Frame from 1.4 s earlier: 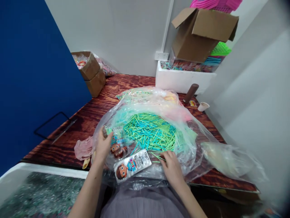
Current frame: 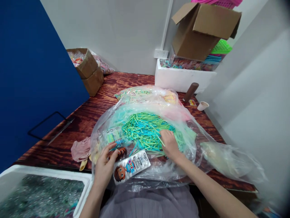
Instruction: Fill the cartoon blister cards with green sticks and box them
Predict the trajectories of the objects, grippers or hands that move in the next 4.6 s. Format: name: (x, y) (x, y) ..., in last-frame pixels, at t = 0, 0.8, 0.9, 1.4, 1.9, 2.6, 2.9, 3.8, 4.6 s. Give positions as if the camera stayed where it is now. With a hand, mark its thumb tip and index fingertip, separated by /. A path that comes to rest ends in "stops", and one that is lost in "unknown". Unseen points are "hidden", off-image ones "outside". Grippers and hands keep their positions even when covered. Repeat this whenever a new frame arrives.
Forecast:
bunch of blue and green sticks: (161, 140) (166, 148) (168, 147) (159, 144) (164, 140) (162, 150) (163, 152) (164, 156) (159, 155)
left hand: (118, 150)/(117, 145) (148, 153)/(149, 149) (147, 153)/(149, 151) (146, 156)/(147, 153) (143, 155)/(144, 153) (157, 144)/(153, 134) (166, 155)/(169, 144) (136, 152)/(136, 151) (156, 150)/(158, 147)
right hand: (162, 136)/(159, 137) (164, 152)/(167, 156) (165, 150)/(169, 154) (158, 144)/(159, 145) (162, 141)/(163, 144) (160, 152)/(159, 154) (157, 154)/(154, 155) (161, 156)/(158, 158) (156, 152)/(153, 148)

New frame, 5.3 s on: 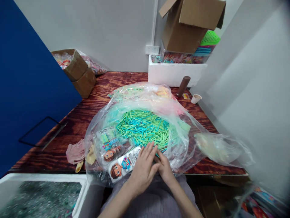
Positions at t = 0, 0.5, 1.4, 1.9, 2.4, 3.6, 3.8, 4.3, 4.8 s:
cartoon doll packet: (126, 165) (126, 165) (131, 158) (126, 158) (128, 159) (133, 170) (137, 172) (138, 169) (137, 173)
bunch of blue and green sticks: (157, 157) (158, 156) (158, 156) (157, 156) (162, 150) (158, 137) (158, 137) (148, 150) (143, 163)
left hand: (158, 165)/(159, 147) (134, 157)/(132, 152) (128, 150)/(131, 145) (122, 145)/(124, 145) (129, 148)/(131, 146) (140, 156)/(143, 156) (142, 157)/(145, 158) (141, 157)/(144, 155) (142, 161)/(143, 156)
right hand: (153, 155)/(150, 153) (154, 155)/(152, 156) (154, 155)/(152, 156) (154, 155)/(152, 156) (158, 148)/(156, 149) (156, 135)/(154, 132) (158, 131)/(156, 132) (146, 147)/(143, 141) (144, 156)/(143, 161)

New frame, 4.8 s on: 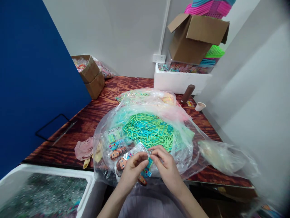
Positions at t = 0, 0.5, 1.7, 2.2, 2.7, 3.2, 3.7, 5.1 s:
cartoon doll packet: (146, 170) (113, 141) (115, 144) stops
cartoon doll packet: (129, 157) (129, 157) (129, 157) (129, 157) (129, 157) (129, 157) (140, 157) (138, 156)
bunch of green sticks: hidden hidden (167, 126) (158, 150) (162, 156) (167, 151) (161, 145) (155, 153)
left hand: (149, 162)/(149, 157) (112, 132)/(109, 128) unknown
right hand: (151, 156)/(149, 161) (156, 155)/(154, 156) (167, 127)/(165, 127) (150, 157)/(151, 160) (159, 156)/(157, 158) (166, 147)/(165, 150) (163, 148)/(161, 147) (157, 157)/(156, 158)

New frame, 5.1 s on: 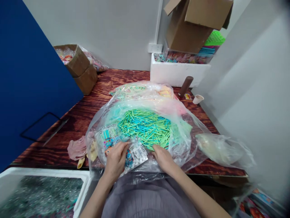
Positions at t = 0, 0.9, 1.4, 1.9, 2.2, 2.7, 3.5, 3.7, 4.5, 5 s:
cartoon doll packet: (131, 157) (131, 157) (147, 157) (133, 158) (132, 158) (135, 159) (134, 161) (134, 161) (137, 158) (136, 160)
bunch of green sticks: (152, 148) (154, 148) (159, 151) (160, 154) (159, 154) (158, 158) stops
left hand: (128, 147)/(131, 146) (128, 148)/(131, 147) (147, 151)/(150, 152) (133, 146)/(133, 148) (133, 146)/(132, 149) (133, 149)/(134, 151) (132, 151)/(134, 152) (132, 151)/(134, 153) (135, 148)/(137, 149) (135, 149)/(136, 151)
right hand: (154, 152)/(153, 153) (155, 151)/(154, 152) (153, 151)/(150, 152) (155, 153)/(151, 153) (154, 154)/(151, 154) (154, 157)/(149, 157) stops

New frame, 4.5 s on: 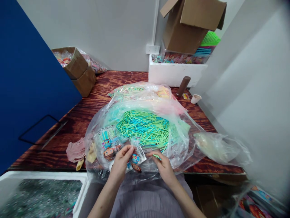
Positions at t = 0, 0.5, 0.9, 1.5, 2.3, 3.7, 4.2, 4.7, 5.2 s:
cartoon doll packet: (135, 158) (135, 160) (135, 160) (138, 157) (132, 159) (140, 166) (141, 162) (142, 169) (140, 177)
bunch of green sticks: (157, 157) (156, 158) (156, 158) (157, 158) (151, 140) (155, 141) (147, 147) (145, 161) (143, 170)
left hand: (134, 148)/(135, 150) (133, 150)/(134, 151) (134, 151)/(134, 152) (137, 147)/(137, 149) (130, 149)/(131, 150) (140, 157)/(144, 159) (140, 156)/(143, 152) (141, 159)/(143, 157) (143, 164)/(144, 163)
right hand: (153, 156)/(148, 155) (152, 157)/(147, 156) (152, 158)/(147, 156) (152, 158)/(148, 157) (154, 142)/(151, 145) (154, 137)/(153, 137) (150, 148)/(149, 137) (147, 155)/(146, 157) (145, 160)/(140, 162)

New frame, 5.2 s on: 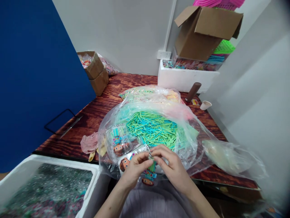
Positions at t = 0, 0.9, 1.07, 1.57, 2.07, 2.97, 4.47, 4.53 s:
cartoon doll packet: (150, 171) (115, 141) (114, 141) (115, 138) (119, 137) stops
left hand: (153, 161)/(153, 161) (109, 131)/(106, 132) (110, 133)/(106, 134) (111, 128)/(109, 129) (117, 132)/(113, 127) (120, 137)/(121, 135) (158, 154)/(161, 154) (158, 153)/(161, 155)
right hand: (155, 157)/(151, 157) (160, 144)/(159, 145) (154, 143)/(151, 145) (157, 143)/(154, 144) (171, 130)/(167, 131) (175, 142)/(173, 144) (174, 137)/(175, 141) (174, 142)/(175, 145)

